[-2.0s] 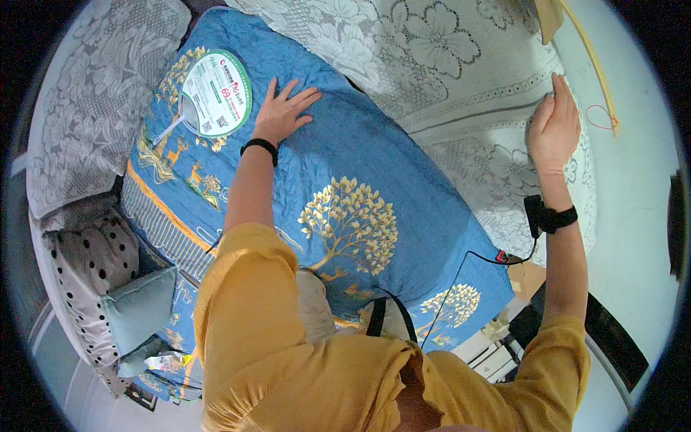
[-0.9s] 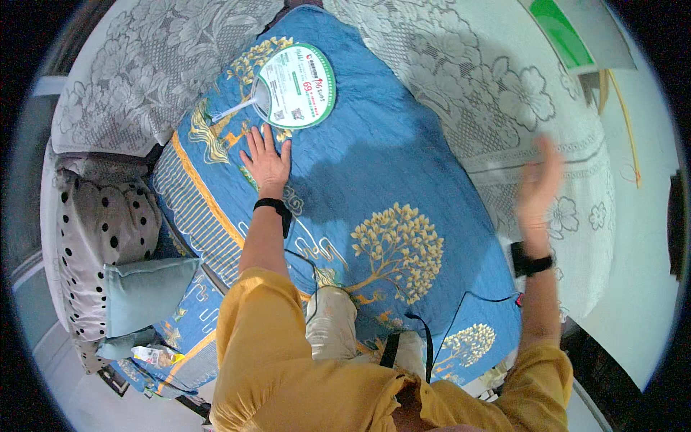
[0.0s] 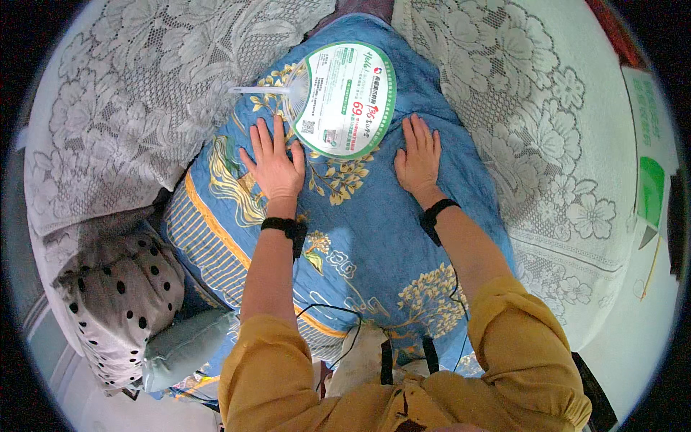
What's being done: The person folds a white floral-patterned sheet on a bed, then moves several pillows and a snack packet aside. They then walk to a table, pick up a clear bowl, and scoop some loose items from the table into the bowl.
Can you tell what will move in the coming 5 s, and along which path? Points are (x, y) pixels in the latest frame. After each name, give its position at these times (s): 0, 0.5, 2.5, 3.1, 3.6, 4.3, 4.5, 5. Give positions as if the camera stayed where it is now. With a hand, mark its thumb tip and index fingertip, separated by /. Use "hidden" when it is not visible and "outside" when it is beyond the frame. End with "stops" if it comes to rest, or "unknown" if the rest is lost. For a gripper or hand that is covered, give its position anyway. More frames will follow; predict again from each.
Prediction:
left hand: (293, 140)/(277, 116) (292, 145)/(279, 119) (297, 148)/(282, 121) (301, 150)/(286, 121) (300, 139)/(285, 114) (198, 191)/(182, 178) (191, 198)/(181, 189) (223, 174)/(206, 164)
right hand: (400, 150)/(405, 119) (401, 153)/(406, 123) (354, 29)/(369, 31) (337, 34)/(338, 30) (385, 134)/(396, 109) stops

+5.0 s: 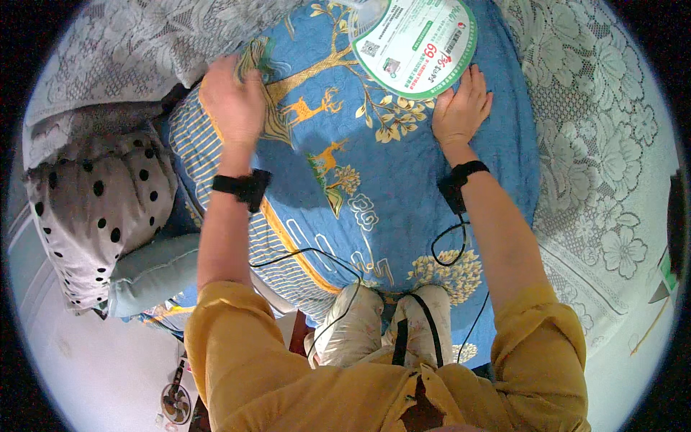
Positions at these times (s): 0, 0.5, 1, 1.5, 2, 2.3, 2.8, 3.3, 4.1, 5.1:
round green and white hand fan: (413, 41) (413, 41) (413, 41) (407, 41) (422, 112) (422, 112) (422, 112) (438, 64) (464, 34) (464, 34)
left hand: (254, 79)/(239, 63) (314, 80)/(293, 53) (312, 81)/(295, 54) unknown
right hand: (445, 85)/(465, 66) (446, 89)/(465, 68) (460, 80)/(469, 72) (448, 67)/(453, 75) (476, 133)/(470, 138) (482, 40)/(502, 37) (460, 88)/(482, 69) (462, 80)/(469, 44) (458, 143)/(456, 115) (485, 190)/(493, 169)

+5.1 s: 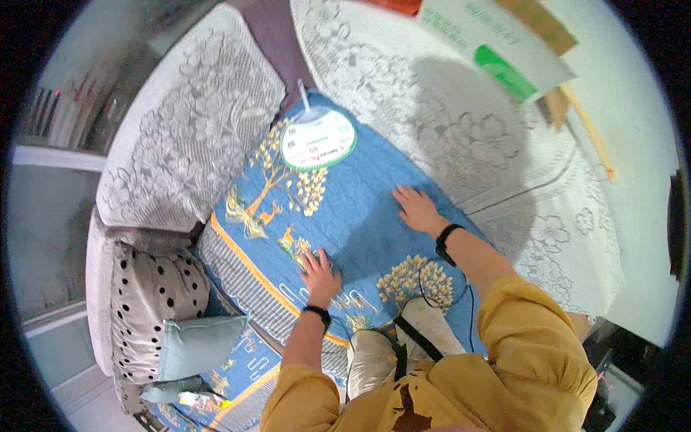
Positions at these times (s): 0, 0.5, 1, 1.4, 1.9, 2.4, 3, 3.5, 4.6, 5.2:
open cardboard box with contents: (502, 45) (502, 45) (502, 45) (502, 33) (500, 31) (539, 85) (611, 228) (615, 222) stops
left hand: (334, 273)/(318, 247) (402, 138)/(386, 108) (487, 48)/(486, 29) (488, 49)/(484, 31) (485, 50)/(483, 30) (534, 102)/(535, 92) (604, 280)/(616, 270) (610, 279)/(631, 267) (497, 110)/(500, 80) (456, 63)/(444, 36)
right hand: (399, 209)/(397, 194) (544, 171)/(547, 169) (538, 158)/(539, 169) (540, 160)/(541, 169) (553, 133)/(536, 136) (576, 172)/(569, 172) (612, 291)/(608, 285) (614, 287)/(608, 281) (537, 123)/(537, 116) (520, 112)/(529, 100)

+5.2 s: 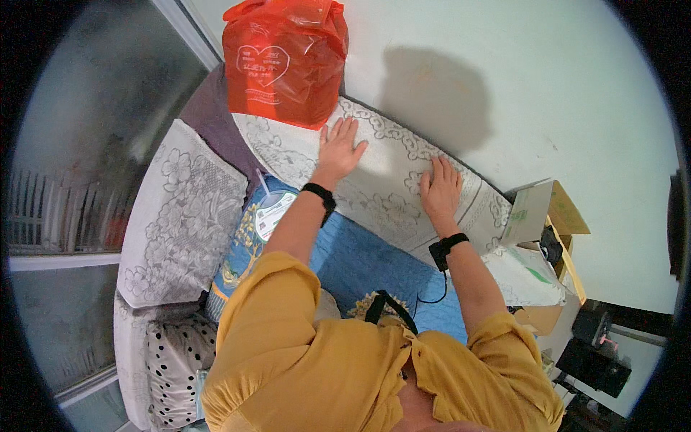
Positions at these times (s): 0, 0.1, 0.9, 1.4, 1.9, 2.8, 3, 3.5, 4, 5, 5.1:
red shopping bag: (285, 63) (285, 63) (285, 63) (284, 63) (329, 64) (483, 137) (483, 135) (487, 143) stops
white floral lace cover: (362, 173) (362, 173) (362, 173) (362, 173) (362, 173) (362, 173) (362, 173) (362, 173) (362, 173) (335, 148) (337, 150)
left hand: (368, 145)/(356, 121) (395, 158)/(386, 133) (302, 27)/(286, 2) (300, 60)/(293, 62) outside (564, 179)/(556, 182) (560, 196)/(560, 186) (363, 155)/(361, 135) (336, 142)/(335, 118) (255, 145)/(252, 147) (249, 146)/(246, 148)
right hand: (426, 173)/(436, 158) (426, 173)/(435, 157) (428, 174)/(436, 159) (428, 175)/(436, 160) (426, 175)/(435, 160) (467, 194)/(453, 189) (468, 198)/(456, 194) (398, 198)/(392, 198) (348, 134)/(357, 117) (358, 137)/(362, 118) (359, 138)/(363, 118)

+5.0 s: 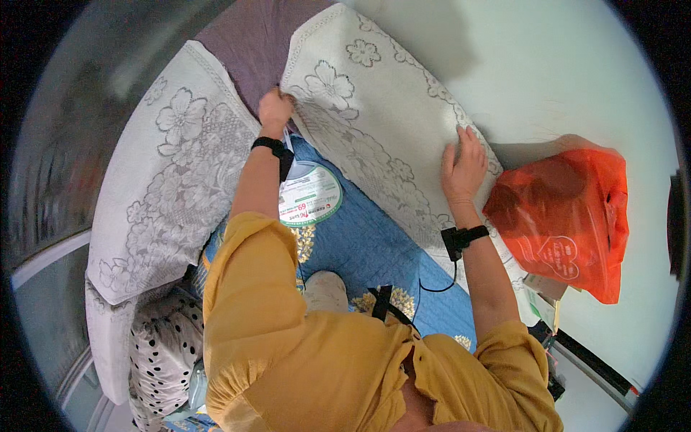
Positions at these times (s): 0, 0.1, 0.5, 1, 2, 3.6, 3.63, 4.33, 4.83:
left hand: (289, 96)/(282, 96) (280, 94)/(273, 95) (299, 133)/(297, 127) (284, 131)/(280, 135) (354, 61)/(358, 38) (156, 120)/(138, 114) (150, 127)/(132, 121) (156, 129)/(140, 121) (154, 135)/(140, 126)
right hand: (448, 147)/(461, 128) (449, 148)/(462, 129) (451, 150)/(463, 129) (454, 151)/(465, 130) (447, 149)/(459, 130) (451, 145)/(462, 127) (453, 146)/(463, 128) (210, 94)/(205, 74) (228, 25)/(235, 8)

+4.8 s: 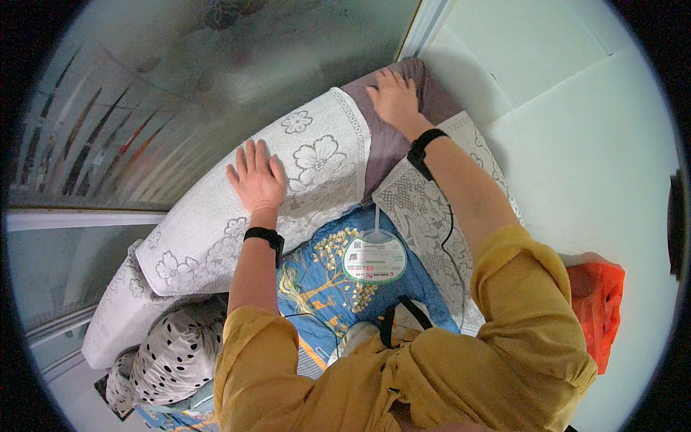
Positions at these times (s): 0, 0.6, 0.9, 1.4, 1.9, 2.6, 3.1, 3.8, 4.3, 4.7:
left hand: (273, 158)/(259, 142) (271, 162)/(257, 145) (268, 163)/(256, 145) (269, 162)/(258, 145) (270, 162)/(257, 144) (277, 156)/(264, 145) (277, 164)/(264, 142) (227, 181)/(209, 174) (219, 185)/(204, 176) (234, 185)/(221, 171)
right hand: (371, 88)/(378, 72) (399, 74)/(410, 65) (311, 157)/(295, 133) (393, 83)/(409, 70) (320, 130)/(320, 105) (263, 151)/(261, 136) (265, 135)/(268, 125) (264, 143)/(269, 128) (336, 98)/(353, 96) (357, 92)/(366, 91)

